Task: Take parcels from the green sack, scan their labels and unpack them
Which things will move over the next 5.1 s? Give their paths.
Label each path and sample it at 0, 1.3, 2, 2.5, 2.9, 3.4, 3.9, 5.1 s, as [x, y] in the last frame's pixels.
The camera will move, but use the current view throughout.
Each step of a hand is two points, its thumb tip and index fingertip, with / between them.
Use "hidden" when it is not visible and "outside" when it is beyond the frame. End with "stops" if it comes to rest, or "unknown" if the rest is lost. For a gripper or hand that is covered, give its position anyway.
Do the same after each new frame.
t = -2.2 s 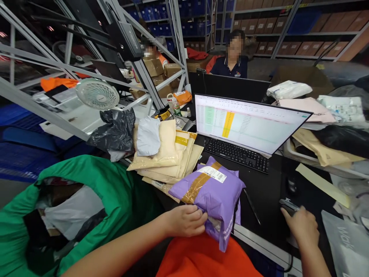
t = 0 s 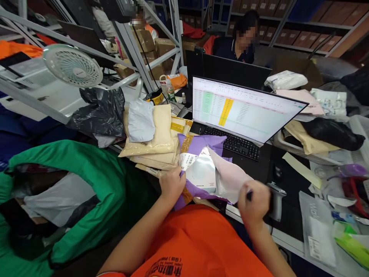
purple mailer with brown tape: [202, 165] [201, 164] [197, 187] [205, 155] stops
pale blue box in plastic wrap: [203, 175] [225, 191] [206, 156] [195, 172] [191, 176] [187, 178] [190, 180] [202, 175]
left hand: [181, 172]/[180, 177] [176, 177]/[174, 180] [165, 166]/[173, 160] [195, 179]/[188, 174] [187, 180]/[182, 178] [182, 181]/[178, 179] [184, 181]/[178, 178] [199, 180]/[190, 171]
right hand: [239, 186]/[241, 179] [237, 187]/[231, 193] [232, 172]/[230, 154] [216, 188]/[212, 174] [243, 159]/[243, 152] [244, 158]/[245, 152] [244, 159]/[247, 152] [267, 192]/[269, 193]

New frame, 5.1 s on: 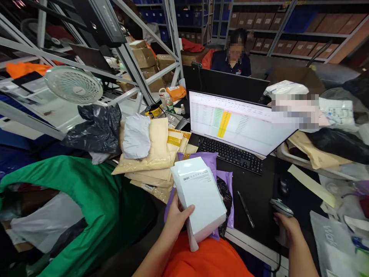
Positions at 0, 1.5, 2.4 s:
pale blue box in plastic wrap: [198, 197] [186, 201] [183, 211]
left hand: [194, 204]/[186, 191] [180, 205]/[174, 196] [176, 212]/[168, 208]
right hand: [274, 214]/[277, 214] [275, 214]/[287, 215] [278, 187]/[282, 180]

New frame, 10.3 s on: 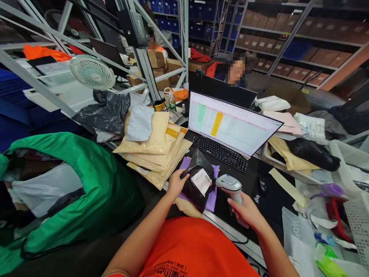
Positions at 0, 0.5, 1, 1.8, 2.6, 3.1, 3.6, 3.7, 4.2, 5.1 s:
grey barcode scanner: [231, 188] [218, 190] [269, 222] [264, 214] stops
black plastic parcel with white label: [199, 182] [194, 182] [200, 154] [203, 176] [204, 174] [203, 174] [196, 178] [195, 179] [199, 177] [205, 179]
cream and white printed pouch: hidden hidden hidden hidden hidden hidden hidden hidden [193, 186] [206, 183]
left hand: [188, 174]/[188, 170] [186, 175]/[186, 170] [192, 170]/[196, 167] [193, 182]/[197, 176] [192, 178]/[194, 176] [195, 179]/[197, 181] [193, 197]/[192, 200] [195, 203]/[191, 204] [189, 193]/[184, 187] [187, 193]/[183, 191]
right hand: [228, 201]/[228, 197] [217, 202]/[218, 198] [262, 225]/[266, 229] [258, 184]/[263, 179] [258, 184]/[261, 179] [230, 177]/[228, 171] [196, 204]/[193, 199] [194, 206]/[193, 201] [208, 186]/[213, 187] [221, 184]/[222, 186]

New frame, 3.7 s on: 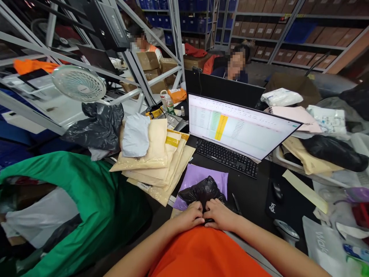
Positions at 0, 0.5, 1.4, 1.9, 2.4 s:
black plastic parcel with white label: [203, 195] [207, 193] [214, 195] [209, 193] [209, 193]
cream and white printed pouch: hidden [201, 203] [216, 198] [204, 199] [197, 200]
left hand: [205, 222]/[200, 222] [197, 211]/[191, 204] [195, 213]/[191, 210] [199, 211]/[197, 203] [195, 215]/[196, 219]
right hand: [204, 227]/[202, 220] [218, 203]/[224, 202] [232, 199]/[234, 199] [211, 201]/[209, 194] [200, 208]/[192, 191]

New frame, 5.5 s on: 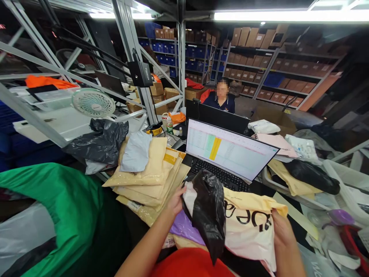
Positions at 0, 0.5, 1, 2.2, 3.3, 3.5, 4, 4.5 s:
grey barcode scanner: [281, 260] [281, 260] [281, 260] [283, 261] [270, 240] stops
black plastic parcel with white label: [206, 209] [173, 217] hidden [186, 240] [187, 241] [187, 240] [172, 240] [164, 245]
cream and white printed pouch: [251, 225] [290, 207] [202, 203] [193, 203] [198, 205] [198, 204] [184, 199] [174, 203]
left hand: [189, 188]/[189, 183] [167, 190]/[167, 185] unknown
right hand: [267, 206]/[262, 202] [302, 196]/[305, 189] [217, 226]/[211, 227] [275, 267]/[278, 262] [265, 239]/[265, 240] [265, 241]/[272, 239] [243, 208]/[244, 199] [235, 199]/[234, 189]

